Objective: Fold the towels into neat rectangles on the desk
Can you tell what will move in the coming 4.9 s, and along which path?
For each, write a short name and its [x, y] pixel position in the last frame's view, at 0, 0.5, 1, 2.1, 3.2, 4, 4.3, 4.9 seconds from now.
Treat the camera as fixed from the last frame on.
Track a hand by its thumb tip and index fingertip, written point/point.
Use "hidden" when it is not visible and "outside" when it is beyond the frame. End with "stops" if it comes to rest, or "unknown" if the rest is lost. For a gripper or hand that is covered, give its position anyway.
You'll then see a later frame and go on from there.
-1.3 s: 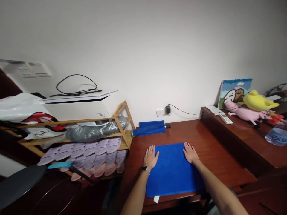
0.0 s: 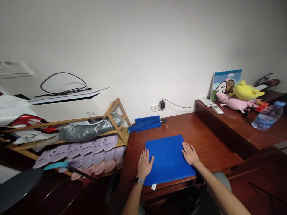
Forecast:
left hand: [152, 157]/[147, 150] [152, 157]/[147, 149] [186, 162]/[184, 151] [153, 165]/[150, 157] [168, 144]/[165, 139] [149, 147]/[146, 141] [154, 147]/[152, 140] [156, 151]/[152, 145]
right hand: [182, 150]/[182, 143] [186, 161]/[185, 152] [185, 161]/[184, 152] [178, 142]/[178, 136] [178, 141]/[178, 136] [179, 147]/[180, 141] stops

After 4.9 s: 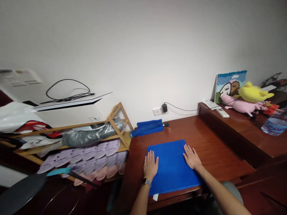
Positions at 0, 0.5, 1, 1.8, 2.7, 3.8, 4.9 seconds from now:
left hand: [159, 157]/[155, 150] [156, 158]/[152, 151] [184, 163]/[182, 153] [158, 171]/[152, 162] [177, 151]/[175, 144] [150, 152]/[149, 146] [153, 176]/[150, 165]
right hand: [184, 153]/[184, 146] [188, 163]/[188, 154] [189, 165]/[188, 156] [187, 161]/[187, 152] [181, 146]/[181, 140] [183, 157]/[183, 149] [187, 166]/[187, 157]

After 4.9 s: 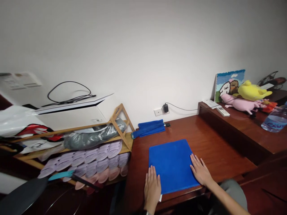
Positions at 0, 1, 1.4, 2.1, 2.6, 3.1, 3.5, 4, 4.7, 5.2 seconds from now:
blue square towel with white tag: [172, 165] [172, 165] [172, 165] [171, 168] [184, 150] [191, 129] stops
large blue towel with green trim: [146, 131] [146, 131] [146, 131] [146, 131] [146, 131] [146, 131] [146, 131] [146, 131] [146, 133] [139, 128]
left hand: [157, 177]/[153, 166] [178, 149]/[175, 143] [145, 156]/[143, 151] [138, 156]/[136, 151] [137, 156]/[136, 151] [137, 156]/[135, 152] [137, 157]/[136, 152] stops
right hand: [190, 165]/[189, 156] [183, 146]/[183, 140] [183, 146]/[183, 140] [171, 155]/[172, 147] [176, 154]/[177, 146] [185, 132]/[186, 128] [185, 129]/[185, 126] [151, 131]/[151, 131] [133, 145]/[133, 141] [138, 122]/[139, 119]

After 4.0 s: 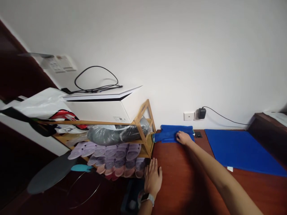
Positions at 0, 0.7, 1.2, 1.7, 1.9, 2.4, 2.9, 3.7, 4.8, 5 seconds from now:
large blue towel with green trim: [170, 137] [170, 137] [165, 131] [203, 141] outside hidden outside outside [213, 210] [209, 205]
left hand: [159, 168]/[157, 159] [158, 169]/[157, 160] [158, 170]/[157, 160] [159, 168]/[161, 160] [183, 188]/[183, 173] outside [109, 194]/[110, 185] [112, 205]/[107, 200] [165, 164]/[163, 160] [164, 159]/[163, 157]
right hand: [178, 137]/[177, 136] [155, 148]/[154, 142] [166, 124]/[166, 119] [231, 115]/[227, 104] [229, 165]/[220, 150] outside unknown

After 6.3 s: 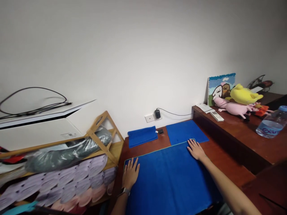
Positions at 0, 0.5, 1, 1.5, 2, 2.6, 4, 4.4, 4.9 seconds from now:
left hand: [138, 165]/[137, 158] [146, 160]/[146, 153] [179, 152]/[177, 145] [134, 167]/[132, 160] [138, 165]/[136, 159] [191, 163]/[186, 155] [207, 178]/[200, 165] [134, 202]/[128, 192] [147, 200]/[144, 186]
right hand: [188, 147]/[188, 141] [190, 146]/[190, 139] [190, 146]/[190, 139] [190, 147]/[191, 140] [172, 166]/[171, 156] [191, 159]/[191, 151] [208, 168]/[206, 158] [208, 169]/[206, 158] [213, 176]/[208, 165]

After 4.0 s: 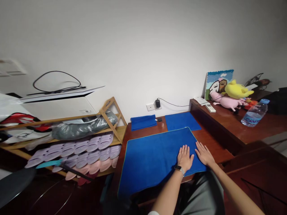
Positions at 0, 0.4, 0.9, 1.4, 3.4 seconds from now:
left hand: [193, 155]/[189, 147] [133, 169]/[129, 162] [144, 166]/[142, 158] [163, 167]/[159, 158] [198, 169]/[193, 171]
right hand: [196, 150]/[196, 143] [195, 150]/[196, 143] [199, 156]/[197, 148] [199, 156]/[197, 148] [180, 122]/[179, 122]

